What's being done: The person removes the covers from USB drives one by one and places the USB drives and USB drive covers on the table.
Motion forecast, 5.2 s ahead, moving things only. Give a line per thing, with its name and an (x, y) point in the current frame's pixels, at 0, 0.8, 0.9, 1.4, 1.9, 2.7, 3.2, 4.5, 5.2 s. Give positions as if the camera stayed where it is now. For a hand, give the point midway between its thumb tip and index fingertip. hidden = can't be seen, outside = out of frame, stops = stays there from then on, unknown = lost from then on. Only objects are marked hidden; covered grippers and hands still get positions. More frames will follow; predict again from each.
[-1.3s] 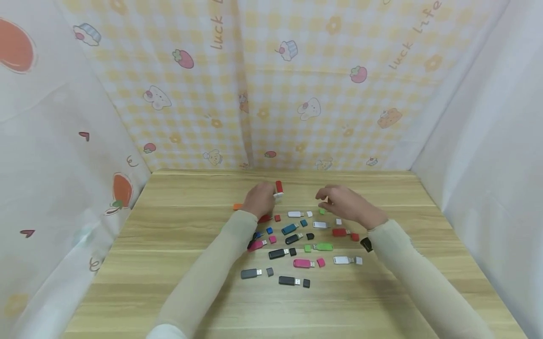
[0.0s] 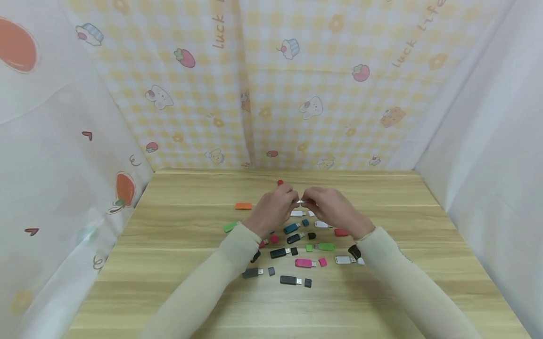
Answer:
white USB drive: (299, 202) (246, 179) (256, 179) (274, 184) (290, 190) (301, 202) (302, 202) (296, 203) (296, 203)
white USB cap: (302, 202) (346, 188) (339, 189) (329, 191) (320, 195) (310, 202) stops
left hand: (295, 204) (245, 183) (250, 183) (271, 187) (288, 192) (294, 203) (294, 204) (242, 200) (239, 210)
right hand: (300, 206) (339, 192) (336, 193) (324, 196) (317, 199) (309, 204) (308, 203) (313, 209) (311, 211)

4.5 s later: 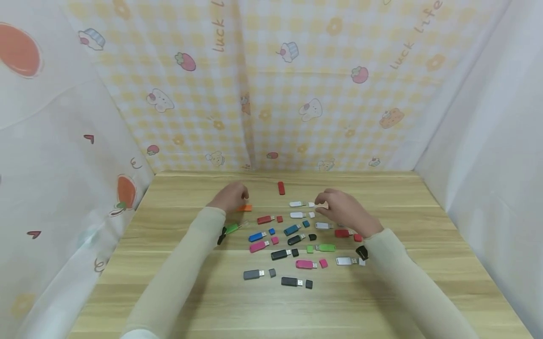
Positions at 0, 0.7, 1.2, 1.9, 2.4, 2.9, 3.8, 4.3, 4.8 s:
orange USB drive: (244, 208) (243, 209) (262, 198) (284, 196) (285, 199) (248, 193) (265, 194) (261, 201) (260, 209)
orange USB cap: (250, 208) (249, 209) (268, 198) (291, 197) (289, 199) (288, 198) (288, 196) (274, 200) (272, 206)
left hand: (243, 202) (240, 211) (259, 202) (282, 199) (281, 203) (246, 197) (262, 196) (257, 204) (258, 210)
right hand: (314, 210) (312, 212) (302, 205) (284, 203) (284, 204) unknown

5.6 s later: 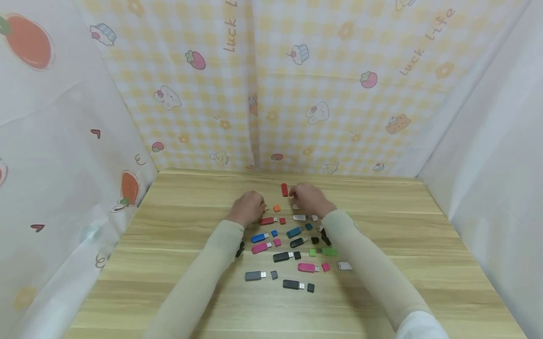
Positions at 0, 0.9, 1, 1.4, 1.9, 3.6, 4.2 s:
red USB drive: (285, 188) (281, 189) (281, 190) (286, 185) (281, 196) (235, 184) (269, 194)
red USB cap: (286, 194) (285, 191) (286, 191) (292, 188) (288, 197) (337, 191) (305, 196)
left hand: (260, 210) (263, 204) (263, 204) (265, 196) (279, 197) (234, 188) (266, 197)
right hand: (288, 198) (286, 195) (286, 195) (290, 194) (284, 200) (332, 194) (300, 200)

